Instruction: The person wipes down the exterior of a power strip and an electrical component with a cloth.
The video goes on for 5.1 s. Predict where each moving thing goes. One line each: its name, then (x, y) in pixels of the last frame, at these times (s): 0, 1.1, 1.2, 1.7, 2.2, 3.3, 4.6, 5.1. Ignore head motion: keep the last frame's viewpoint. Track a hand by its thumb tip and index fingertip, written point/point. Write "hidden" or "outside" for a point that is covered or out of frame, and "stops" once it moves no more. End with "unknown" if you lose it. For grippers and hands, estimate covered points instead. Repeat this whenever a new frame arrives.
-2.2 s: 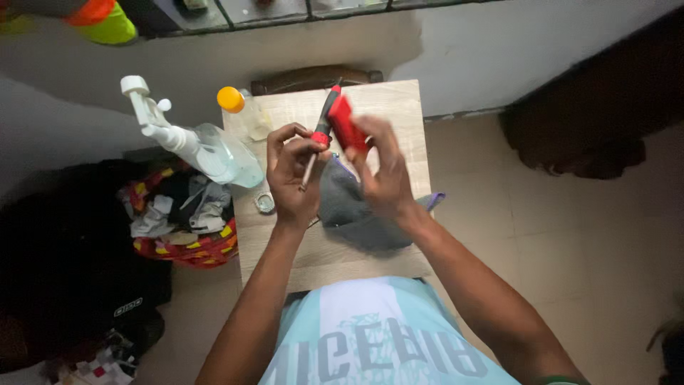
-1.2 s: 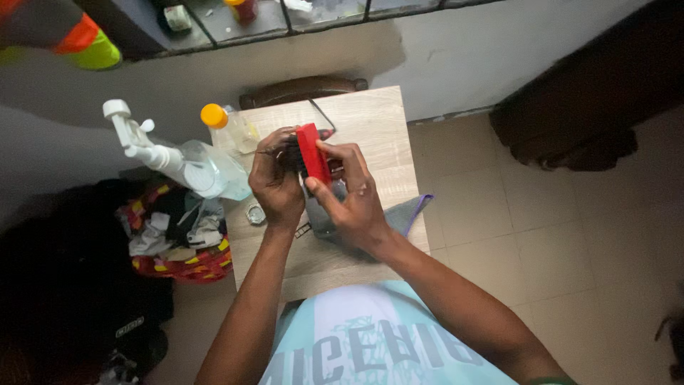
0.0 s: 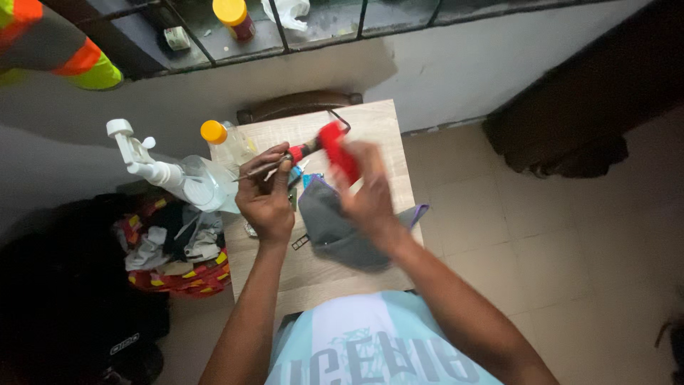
red scrub brush: (339, 153) (334, 143) (311, 170) (349, 134) (368, 126) (359, 133) (341, 157) (338, 179)
red and black soldering iron: (301, 151) (315, 158) (318, 149) (320, 162) (328, 168) (310, 185) (278, 164) (272, 162)
left hand: (288, 166)/(277, 157) (293, 180)/(302, 180) (289, 181)/(300, 177) (285, 187)/(301, 180) (297, 196)/(306, 187) (299, 222)/(302, 211) (291, 211)/(286, 191) (287, 210)/(283, 195)
right hand: (332, 167)/(338, 137) (337, 158)/(334, 129) (323, 196)/(310, 167) (352, 153)/(352, 122) (369, 143)/(374, 115) (358, 154)/(362, 123) (342, 174)/(350, 144) (345, 185)/(338, 164)

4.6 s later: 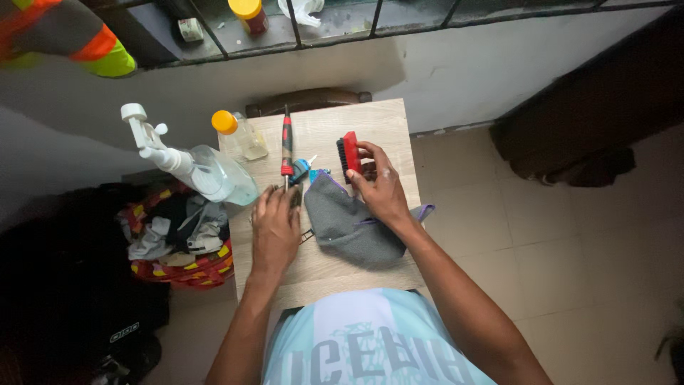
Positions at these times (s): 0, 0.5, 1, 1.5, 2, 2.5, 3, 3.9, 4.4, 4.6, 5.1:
red scrub brush: (348, 156) (344, 177) (347, 188) (360, 173) (361, 172) (361, 174) (364, 165) (349, 156) (348, 151) (351, 154) (345, 157)
small green circuit board: (297, 195) (297, 195) (297, 195) (297, 195) (297, 195) (307, 195) (331, 164) (331, 154) (332, 152) (332, 151) (326, 144)
left hand: (296, 208)/(292, 187) (293, 206)/(289, 191) (292, 229)/(286, 214) (281, 214)/(280, 199) (286, 210)/(282, 199) (311, 204)/(304, 188) (319, 172)/(319, 160) (326, 160)/(328, 152) (328, 163)/(327, 153) (328, 164)/(326, 153) (330, 162)/(322, 149)
right hand: (349, 173)/(358, 143) (351, 183)/(345, 163) (355, 181)/(350, 170) (359, 172)/(364, 157) (360, 171)/(364, 158) (361, 174)/(363, 160) (364, 165)/(364, 150) (345, 172)/(347, 143) (346, 168)/(349, 138) (346, 171)/(349, 141) (346, 174)/(345, 144)

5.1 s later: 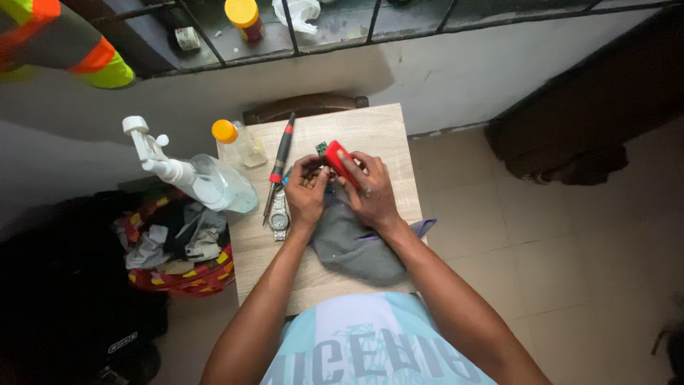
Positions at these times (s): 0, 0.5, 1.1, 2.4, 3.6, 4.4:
red scrub brush: (341, 164) (342, 166) (340, 167) (358, 173) (355, 163) (351, 160)
small green circuit board: (322, 151) (322, 161) (323, 162) (356, 170) (350, 162) (347, 159)
left hand: (327, 169)/(318, 156) (323, 173)/(316, 157) (325, 172)/(319, 147) (353, 275)/(354, 267) (353, 269)/(341, 265) (356, 274)/(348, 271)
right hand: (342, 180)/(341, 151) (341, 181)/(343, 152) (339, 187)/(341, 156) (349, 176)/(356, 162) (347, 170)/(355, 146) (343, 169)/(351, 144)

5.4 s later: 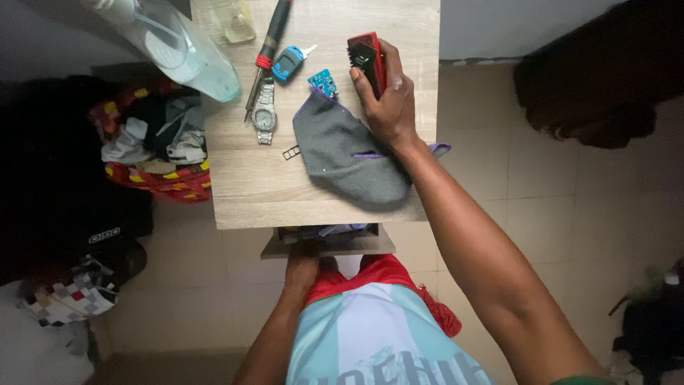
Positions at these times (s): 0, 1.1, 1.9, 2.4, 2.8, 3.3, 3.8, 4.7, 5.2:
red scrub brush: (367, 63) (366, 71) (357, 76) (367, 71) (365, 72) (358, 77) (385, 71) (337, 38) (336, 41)
small green circuit board: (361, 59) (360, 67) (350, 72) (360, 66) (358, 67) (352, 74) (392, 57) hidden hidden
yellow power strip: hidden hidden hidden hidden (292, 249) (258, 299) (307, 64) (385, 10) (385, 10)
wooden table drawer: (327, 244) (333, 243) (333, 243) (333, 243) (333, 243) (333, 243) (333, 243) (349, 233) (330, 228)
left hand: (318, 248)/(318, 243) (325, 245)/(321, 238) (296, 235)/(301, 234) (312, 217)/(305, 203) (302, 226)/(294, 205) (248, 320)/(274, 267) (324, 99)/(288, 44) (337, 255)/(340, 253) (316, 234)/(311, 220)
right hand: (354, 71)/(371, 44) (353, 80)/(373, 45) (344, 83)/(362, 48) (351, 81)/(371, 46) (351, 83)/(368, 50) (346, 88)/(363, 53) (381, 66)/(381, 51) (339, 65)/(332, 14) (340, 68)/(333, 21)

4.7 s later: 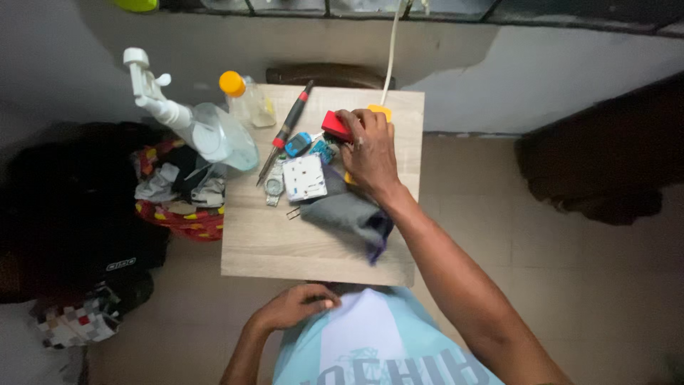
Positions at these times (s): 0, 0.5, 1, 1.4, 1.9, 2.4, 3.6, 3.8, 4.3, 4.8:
grey wall socket: hidden hidden hidden hidden hidden hidden hidden hidden (292, 189) (300, 132)
wooden table drawer: (340, 287) (328, 279) (325, 304) stops
left hand: (328, 306)/(332, 304) (315, 283)/(313, 269) (318, 317)/(320, 313) (314, 275)/(308, 259) (350, 300)/(348, 282) (311, 251)/(303, 240) (316, 287)/(309, 280) (312, 298)/(305, 290) (297, 198)/(284, 180) (323, 310)/(316, 300)

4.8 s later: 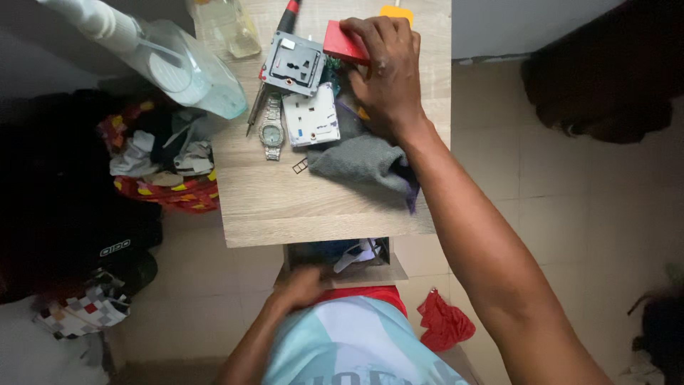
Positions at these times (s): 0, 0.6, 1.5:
blue plastic item: (318, 250) (342, 253) (301, 255)
left hand: (337, 272)/(329, 263) (328, 235)/(318, 227) (298, 253)/(284, 247)

